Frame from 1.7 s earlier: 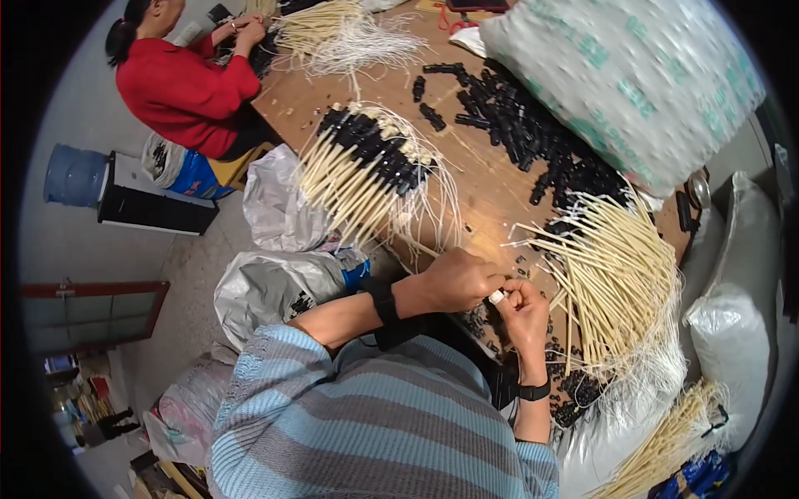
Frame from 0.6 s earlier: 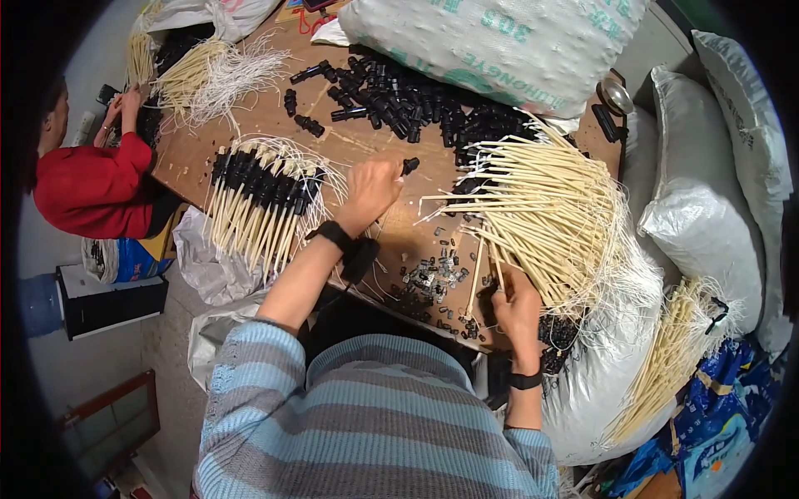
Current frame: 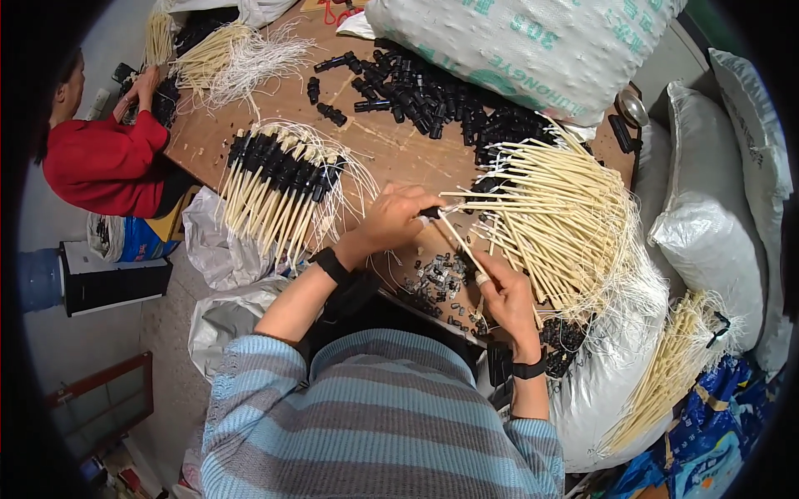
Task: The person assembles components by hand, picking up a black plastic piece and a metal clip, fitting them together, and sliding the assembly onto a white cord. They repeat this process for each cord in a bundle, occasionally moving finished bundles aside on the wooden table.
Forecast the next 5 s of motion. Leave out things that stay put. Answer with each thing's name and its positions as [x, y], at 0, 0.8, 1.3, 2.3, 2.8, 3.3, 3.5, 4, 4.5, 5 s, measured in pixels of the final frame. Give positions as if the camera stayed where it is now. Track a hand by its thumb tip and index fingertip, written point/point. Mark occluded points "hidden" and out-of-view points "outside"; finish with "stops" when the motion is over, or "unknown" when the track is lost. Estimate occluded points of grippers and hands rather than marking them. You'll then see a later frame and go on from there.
cream cord with white wires: [464, 247] [412, 237] [406, 243] [404, 272] [414, 290] [390, 253] [391, 250] [385, 247] [386, 238] [391, 257]
black plastic piece: [428, 213] [433, 225] [436, 245] [439, 275] [446, 288] [438, 253] [440, 251] [440, 253] [444, 258] [454, 265]
left hand: [418, 218]/[434, 209] [426, 235]/[434, 220] [422, 251]/[441, 236] [428, 264]/[431, 260] [413, 260]/[430, 255] [439, 256]/[452, 241] [442, 254]/[456, 229] [441, 253]/[447, 246] [439, 250]/[442, 246] [440, 275]/[462, 256]
right hand: [486, 280]/[480, 253] [468, 277]/[472, 266] [466, 265]/[463, 254] [450, 279]/[450, 273] [460, 283]/[456, 284] [452, 262]/[446, 257] [454, 259]/[450, 252] [454, 265]/[456, 260] [455, 270]/[455, 263] [489, 270]/[481, 255]

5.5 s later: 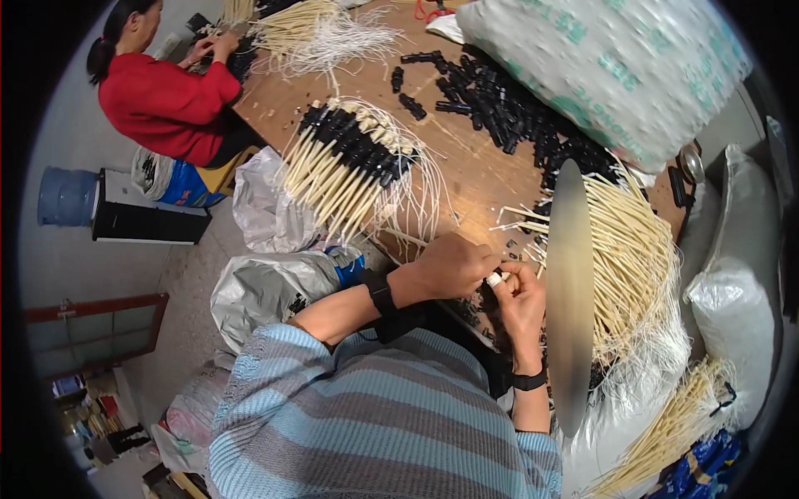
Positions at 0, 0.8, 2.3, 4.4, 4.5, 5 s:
cream cord with white wires: [418, 242] [387, 218] stops
black plastic piece: [494, 271] [407, 191] stops
cream cord with white wires: hidden [553, 264] [526, 235] [441, 249] [440, 251] [451, 259]
black plastic piece: hidden hidden [476, 199] [494, 269] stops
left hand: [476, 274]/[487, 265] [524, 215]/[543, 213] [470, 206]/[487, 190] [483, 269]/[507, 256] [482, 275]/[507, 262] [487, 274]/[506, 261]
right hand: [491, 279]/[499, 272] [561, 289]/[568, 282] [547, 276]/[549, 264] [512, 275]/[511, 261] [501, 284]/[500, 265] [504, 283]/[504, 270]

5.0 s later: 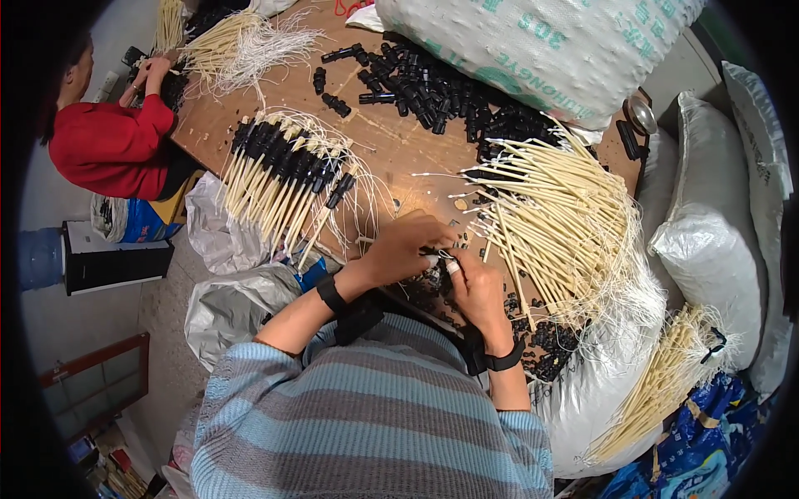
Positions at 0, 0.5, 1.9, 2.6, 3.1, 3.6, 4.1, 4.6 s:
cream cord with white wires: [393, 249] [396, 291] [419, 300] [423, 269] [398, 240] [388, 236] [393, 242] [382, 231]
black plastic piece: [437, 254] [434, 284] [451, 294] [450, 274] [453, 259] [450, 250] [458, 263] [451, 274]
left hand: [433, 259]/[449, 242] [429, 259]/[440, 249] [425, 271]/[443, 270] [419, 240]/[443, 234] [450, 250]/[471, 232] [442, 253]/[451, 243] [443, 270]/[465, 253] [440, 267]/[447, 263]
right hand: [451, 265]/[450, 251] [449, 273]/[447, 270] [465, 287]/[461, 283] [464, 270]/[459, 271] [460, 252]/[453, 251] [455, 258]/[455, 252] [486, 265]/[482, 251] [454, 274]/[456, 267]

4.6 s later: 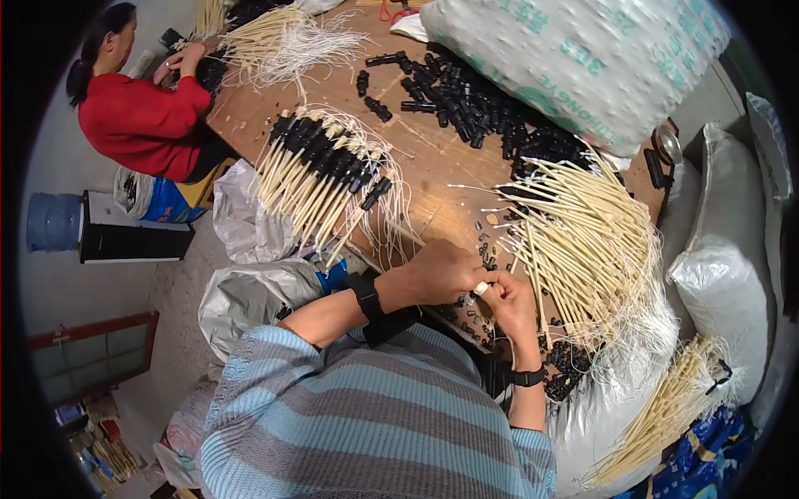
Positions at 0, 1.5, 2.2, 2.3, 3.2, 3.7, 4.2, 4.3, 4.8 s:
cream cord with white wires: hidden [497, 243] [437, 243] [429, 235] [413, 242] [432, 255] [439, 268] [440, 269] [427, 246]
black plastic piece: hidden [458, 205] [454, 235] [447, 226] [470, 270] [468, 272] [471, 274] [472, 275] [482, 263]
left hand: [466, 278]/[473, 275] [451, 208]/[458, 199] [457, 251]/[465, 240] [453, 244]/[458, 232] [451, 262]/[475, 251] [459, 265]/[471, 262] [465, 233]/[478, 228] [469, 218]/[481, 213] [475, 261]/[491, 248]
right hand: [478, 286]/[481, 279] [513, 280]/[512, 264] [525, 289]/[527, 298] [527, 298]/[528, 300] [485, 275]/[485, 264] [474, 275]/[475, 265] [482, 279]/[482, 272] [484, 279]/[484, 272] [493, 266]/[495, 263]

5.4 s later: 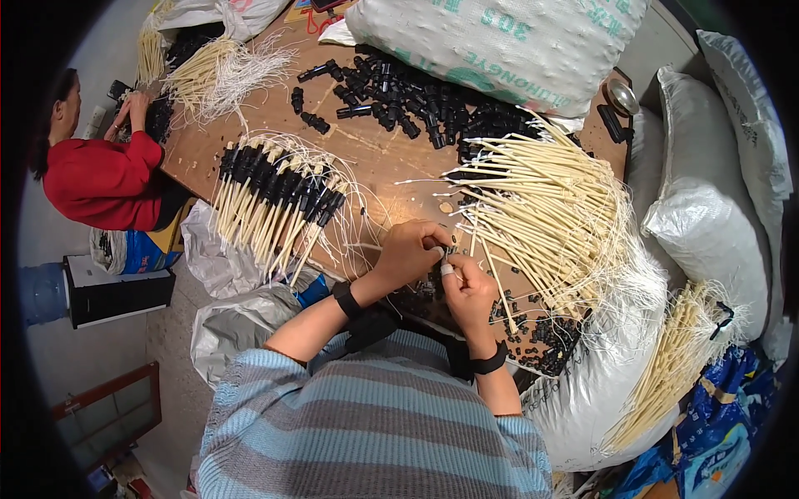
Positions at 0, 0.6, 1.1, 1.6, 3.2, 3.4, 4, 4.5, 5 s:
cream cord with white wires: [381, 248] [383, 240] [358, 241] hidden [307, 249] stops
black plastic piece: [441, 256] [441, 257] [435, 265] hidden [331, 213] stops
cream cord with white wires: hidden hidden hidden hidden [450, 271] [395, 250] [396, 254] [372, 248] [373, 252]
black plastic piece: hidden hidden hidden hidden [422, 248] [453, 271] [426, 244] [433, 259] [432, 266]
left hand: [435, 251]/[443, 243] [427, 264]/[444, 252] [425, 266]/[430, 259] [350, 194]/[354, 161] [424, 249]/[435, 249] [442, 269]/[454, 262] [416, 256]/[433, 237] [412, 259]/[435, 245] [421, 257]/[434, 251]
right hand: [446, 266]/[449, 261] [459, 270]/[454, 255] [435, 268]/[443, 261] [444, 267]/[450, 252] [468, 276]/[472, 248] [469, 272]/[467, 257] [441, 270]/[444, 259] [450, 265]/[448, 257] [442, 267]/[442, 257]

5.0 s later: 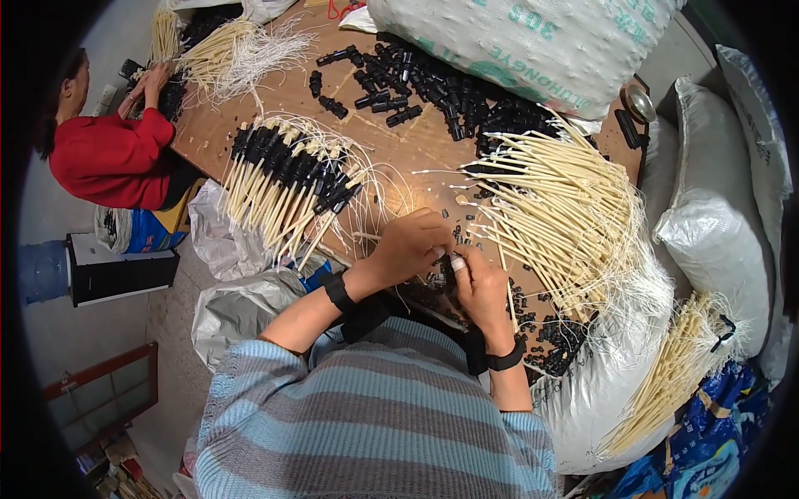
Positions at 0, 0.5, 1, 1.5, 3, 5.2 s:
cream cord with white wires: [387, 241] [419, 257] [406, 226] [403, 229] hidden hidden
black plastic piece: [446, 258] [453, 260] [463, 248] [465, 253] hidden hidden
cream cord with white wires: hidden hidden hidden hidden [500, 256] [392, 234]
black plastic piece: [388, 105] [388, 105] [388, 105] [388, 105] [393, 101] [446, 244]
left hand: [434, 249]/[449, 243] [439, 209]/[463, 199] [459, 242]/[481, 223] [449, 246]/[464, 234] [414, 130]/[415, 112] [429, 247]/[451, 233]
right hand: [455, 259]/[456, 250] [469, 257]/[467, 256] [466, 243]/[463, 238] [481, 252]/[478, 243] [507, 282]/[514, 281] [471, 260]/[469, 249]

